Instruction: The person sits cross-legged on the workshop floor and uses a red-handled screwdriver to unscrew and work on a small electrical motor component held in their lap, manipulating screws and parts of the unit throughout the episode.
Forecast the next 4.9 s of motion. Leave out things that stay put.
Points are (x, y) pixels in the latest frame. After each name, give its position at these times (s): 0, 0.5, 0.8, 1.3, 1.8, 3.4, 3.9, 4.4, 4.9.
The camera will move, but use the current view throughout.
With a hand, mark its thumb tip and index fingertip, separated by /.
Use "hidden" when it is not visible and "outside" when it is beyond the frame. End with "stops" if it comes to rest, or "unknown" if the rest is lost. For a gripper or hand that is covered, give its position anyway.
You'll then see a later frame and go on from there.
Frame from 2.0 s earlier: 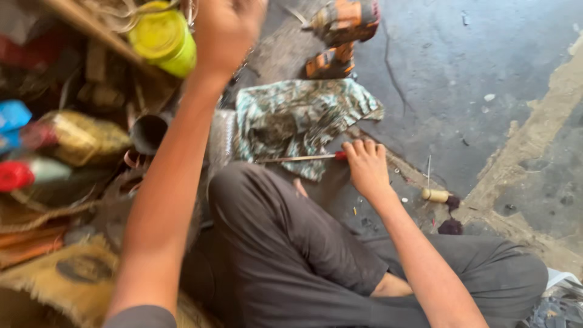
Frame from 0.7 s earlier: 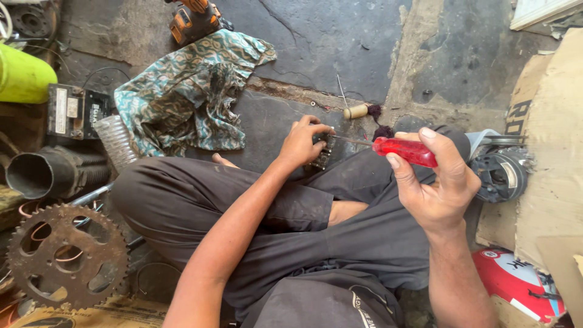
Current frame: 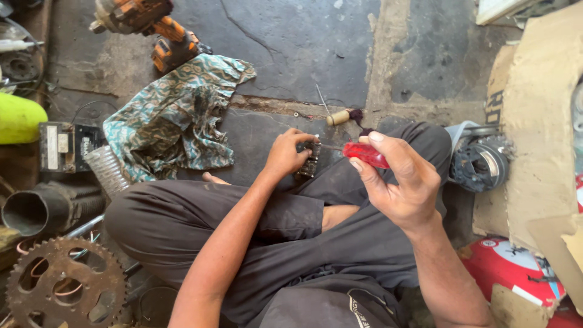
red-handled screwdriver: (352, 150) (354, 153) (348, 150) (335, 139) (345, 153) hidden hidden hidden (357, 156)
left hand: (309, 153)/(315, 141) (309, 154)/(315, 141) (309, 155)/(312, 136) (206, 243)/(179, 158) (209, 275)/(177, 172) (103, 284)/outside (182, 277)/(120, 206) (157, 252)/(99, 189) (312, 158)/(316, 136)
right hand: (353, 159)/(376, 135) (353, 163)/(379, 140) (339, 150)/(362, 128) (339, 146)/(354, 125) (349, 159)/(362, 136) unknown

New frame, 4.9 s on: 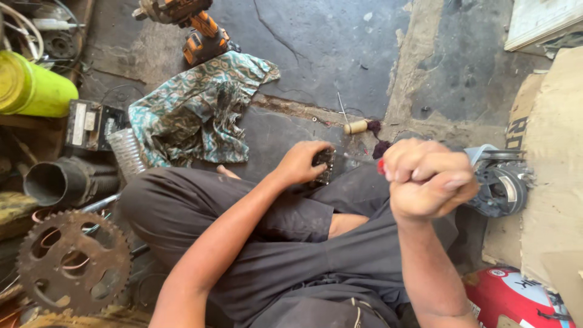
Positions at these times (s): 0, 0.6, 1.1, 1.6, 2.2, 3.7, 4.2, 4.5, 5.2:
red-handled screwdriver: (381, 166) (477, 184) (380, 164) (377, 163) (381, 162) (380, 145) (368, 142) (375, 144) (386, 159)
small black motor component: (323, 165) (321, 164) (326, 167) (326, 168) (327, 169) (332, 161) (332, 155) stops
left hand: (325, 166)/(332, 146) (256, 112)/(254, 90) (324, 165)/(330, 150) (325, 167)/(331, 152) (325, 167)/(331, 150) (338, 177)/(326, 143) (335, 171)/(327, 141) (333, 168)/(328, 139) (335, 168)/(322, 137)
right hand: (461, 180)/(428, 169) outside (468, 183)/(436, 166) (463, 180)/(432, 164) (460, 181)/(443, 166) (391, 139)/(412, 128) (365, 129)/(400, 114) (375, 131)/(398, 121) (382, 160)/(401, 171)

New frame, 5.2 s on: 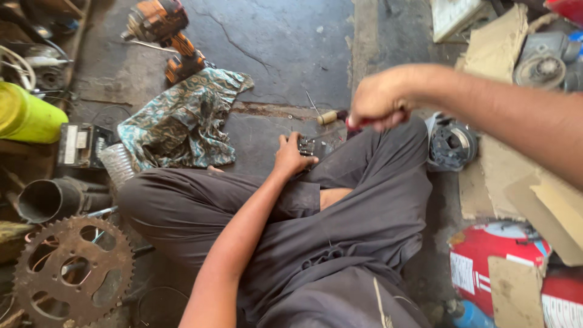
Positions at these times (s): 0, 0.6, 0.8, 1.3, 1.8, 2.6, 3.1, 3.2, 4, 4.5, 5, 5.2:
red-handled screwdriver: (351, 125) (351, 127) (341, 122) (319, 128) (322, 122) (348, 95) (393, 154) (397, 165) (340, 198) (346, 201) (360, 169) (347, 122)
small black motor component: (310, 149) (313, 148) (312, 149) (308, 155) (308, 155) (310, 146) (299, 117) (293, 112) (282, 103) (283, 106) (289, 133) (305, 152)
left hand: (314, 161)/(298, 136) (320, 161)/(303, 136) (319, 160)/(303, 135) (311, 158)/(304, 135) (298, 148)/(282, 143) (314, 150)/(298, 138) (306, 127)/(284, 110) (304, 123)/(279, 100) (294, 112)/(273, 88) (295, 116)/(273, 90) (297, 131)/(285, 122) (308, 142)/(302, 144)
right hand: (348, 127)/(365, 132) (358, 132)/(350, 123) (359, 125)/(348, 119) (346, 130)/(352, 118) (346, 109)/(344, 96) (364, 87)/(368, 87) (411, 171)/(410, 153) (411, 188)/(410, 164) (356, 228)/(349, 204) (364, 225)/(353, 206) (380, 183)/(386, 164) (360, 119)/(379, 108)

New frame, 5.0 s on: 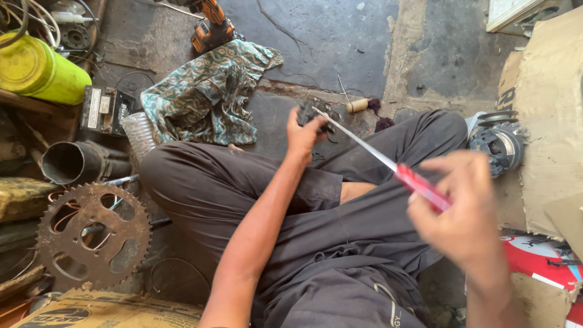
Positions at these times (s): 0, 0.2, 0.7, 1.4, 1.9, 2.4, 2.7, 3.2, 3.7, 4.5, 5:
red-handled screwdriver: (396, 169) (390, 116) (387, 99) (357, 99) (373, 104) (369, 102) (368, 95) (359, 92) (365, 88) (373, 81) (374, 93)
small black motor component: (315, 118) (329, 139) (327, 140) (326, 139) (327, 139) (326, 139) (328, 146) (328, 142) (328, 143) stops
left hand: (325, 117)/(312, 106) (333, 130)/(326, 130) (328, 136)/(313, 119) (327, 137)/(322, 119) (313, 128)/(324, 110) (316, 118)/(320, 112) (332, 125)/(342, 110) (335, 124)/(338, 113) (333, 127)/(336, 114) (343, 119)/(345, 103) (345, 126)/(340, 105)
right hand: (417, 187)/(427, 167) (406, 114)/(430, 104) (403, 74)/(430, 79) (365, 96)/(368, 76) (351, 102)/(359, 94) (347, 102)/(358, 98) (350, 107)/(355, 98) (354, 72)/(378, 59) (371, 77)/(374, 42) (353, 94)/(358, 82) (352, 98)/(355, 88)

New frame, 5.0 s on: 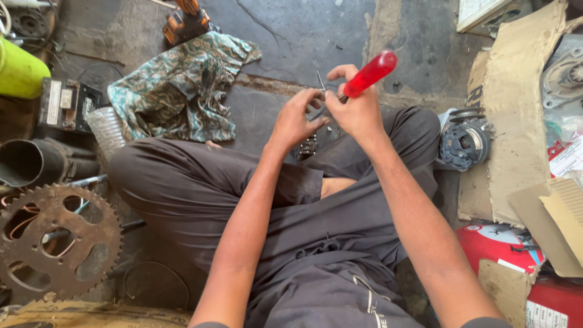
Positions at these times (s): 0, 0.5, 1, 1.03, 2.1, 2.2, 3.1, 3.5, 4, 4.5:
red-handled screwdriver: (352, 89) (354, 87) (384, 84) (386, 84) (366, 99) (366, 99) (363, 99) (354, 105) (366, 85) (357, 79)
left hand: (324, 123)/(319, 101) (307, 124)/(308, 120) (305, 110)/(301, 105) (303, 108)/(299, 102) (304, 131)/(320, 116) (304, 131)/(320, 116) (303, 131)/(320, 115) (312, 129)/(319, 114) (318, 128)/(317, 120) (316, 141)/(294, 115)
right hand: (330, 94)/(333, 84) (332, 95)/(332, 86) (350, 80)/(354, 88) (351, 80)/(355, 88) (339, 97)/(341, 101) (339, 97)/(341, 100) (337, 97)/(340, 101) (333, 104)/(334, 101) (367, 60)/(393, 29) (356, 64)/(375, 53)

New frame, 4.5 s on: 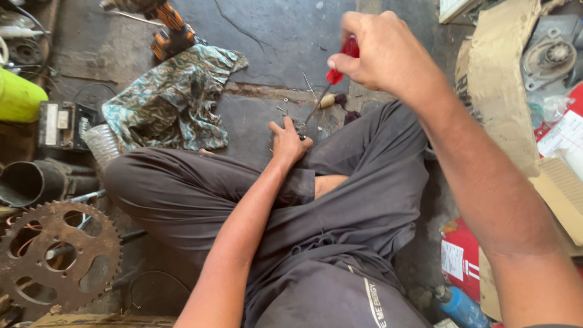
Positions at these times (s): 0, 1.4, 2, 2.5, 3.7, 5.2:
red-handled screwdriver: (335, 76) (331, 95) (334, 77) (330, 80) (323, 84) (315, 87)
left hand: (309, 141)/(286, 117) (310, 139)/(289, 115) (307, 139)/(299, 107) (309, 132)/(299, 113) (307, 131)/(300, 116) (310, 127)/(306, 110)
right hand: (332, 61)/(350, 49) (348, 91)/(350, 83) (326, 106)/(336, 93) (316, 107)/(319, 96) (309, 117)/(310, 105) (297, 117)/(300, 114)

